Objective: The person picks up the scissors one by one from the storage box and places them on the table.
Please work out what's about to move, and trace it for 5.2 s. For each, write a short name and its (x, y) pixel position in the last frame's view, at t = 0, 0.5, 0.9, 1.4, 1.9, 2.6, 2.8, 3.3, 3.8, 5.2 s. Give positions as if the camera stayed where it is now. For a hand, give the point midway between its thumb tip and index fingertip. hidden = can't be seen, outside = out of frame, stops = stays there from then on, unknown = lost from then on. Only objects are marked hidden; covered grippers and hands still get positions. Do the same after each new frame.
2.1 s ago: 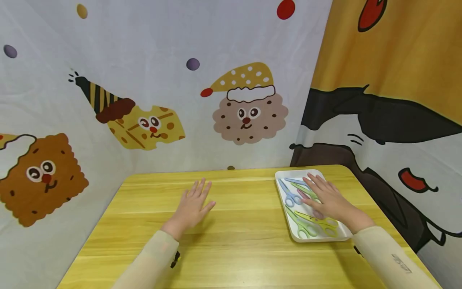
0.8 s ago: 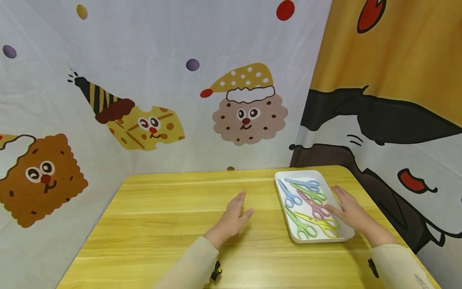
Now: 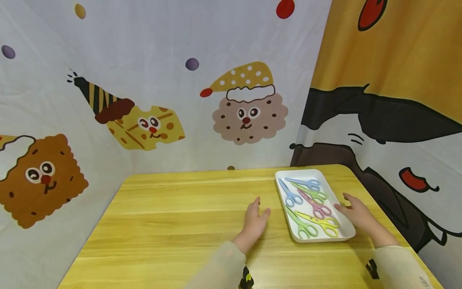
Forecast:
white plastic tray: (313, 205) (313, 205) (313, 205) (313, 205) (313, 205) (309, 205) (307, 205) (303, 205) (299, 205) (285, 206)
blue scissors: (289, 194) (289, 194) (289, 194) (289, 194) (289, 194) (285, 195) (284, 195) (281, 195) (276, 195) (263, 195)
green scissors: (302, 225) (302, 225) (302, 225) (302, 225) (302, 225) (295, 224) (294, 224) (290, 224) (285, 225) (271, 226)
left hand: (266, 203) (278, 208) (286, 212) (289, 211) (287, 212) (282, 212) (280, 212) (277, 212) (272, 213) (257, 214)
right hand: (343, 199) (345, 205) (345, 208) (345, 208) (345, 209) (341, 210) (339, 211) (335, 211) (329, 210) (313, 211)

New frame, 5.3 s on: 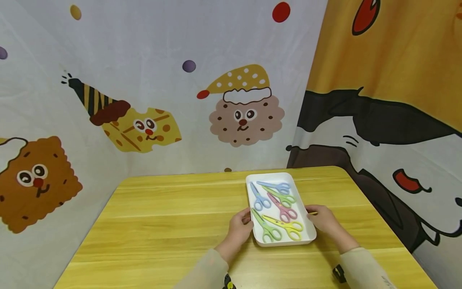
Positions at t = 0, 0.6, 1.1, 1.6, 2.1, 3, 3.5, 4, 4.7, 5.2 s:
white plastic tray: (280, 208) (273, 209) (266, 209) (261, 209) (256, 210) (249, 210) stops
blue scissors: (259, 197) (253, 198) (247, 198) (242, 199) (238, 199) (232, 199) stops
green scissors: (266, 228) (259, 228) (253, 229) (247, 229) (242, 229) (235, 229) stops
left hand: (253, 216) (246, 217) (239, 217) (233, 218) (228, 218) (220, 218) stops
right hand: (308, 213) (302, 213) (294, 214) (288, 214) (284, 214) (276, 215) (276, 215) (275, 214) (274, 214) (265, 201)

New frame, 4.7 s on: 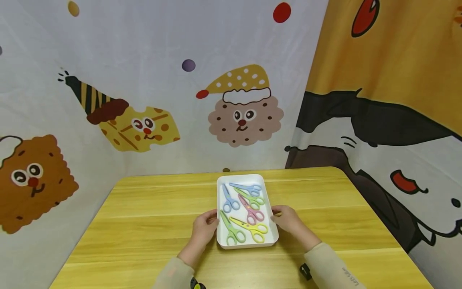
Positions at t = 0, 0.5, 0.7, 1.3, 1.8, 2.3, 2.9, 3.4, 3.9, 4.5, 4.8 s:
right hand: (272, 214) (264, 201) (257, 198) (239, 195) (228, 195) (224, 197) (226, 205) (228, 206) (228, 209) stops

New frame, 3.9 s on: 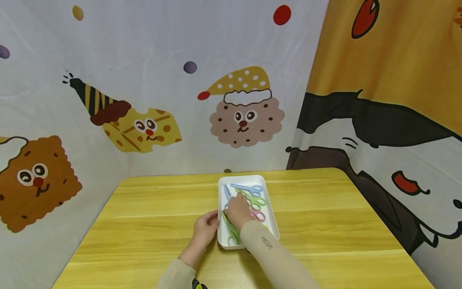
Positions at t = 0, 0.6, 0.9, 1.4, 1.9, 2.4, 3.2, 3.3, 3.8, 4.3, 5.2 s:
blue scissors: (229, 197) (227, 197) (228, 197) (230, 197) (235, 196) (239, 195) (251, 194) (252, 194) (261, 191) (270, 190) (279, 189)
right hand: (229, 210) (228, 211) (229, 211) (231, 210) (237, 206) (241, 208) (253, 202) (253, 201) (263, 199) (273, 197) (282, 197)

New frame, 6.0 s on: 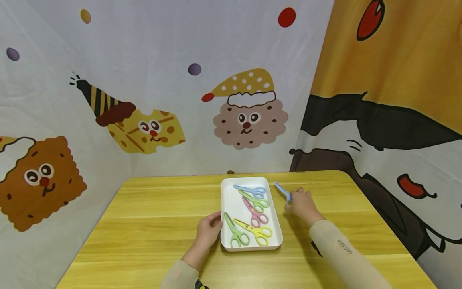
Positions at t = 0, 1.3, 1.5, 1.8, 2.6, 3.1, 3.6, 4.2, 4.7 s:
right hand: (291, 204) (289, 208) (290, 208) (289, 208) (289, 208) (289, 206) (284, 197) (272, 194) (259, 198)

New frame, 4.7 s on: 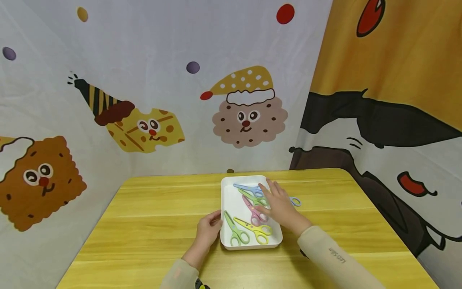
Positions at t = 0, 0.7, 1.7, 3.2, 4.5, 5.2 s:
green scissors: (236, 230) (236, 230) (236, 230) (235, 223) (239, 220) (246, 213)
right hand: (259, 197) (238, 220) (233, 234) (240, 239) (246, 234) (250, 222)

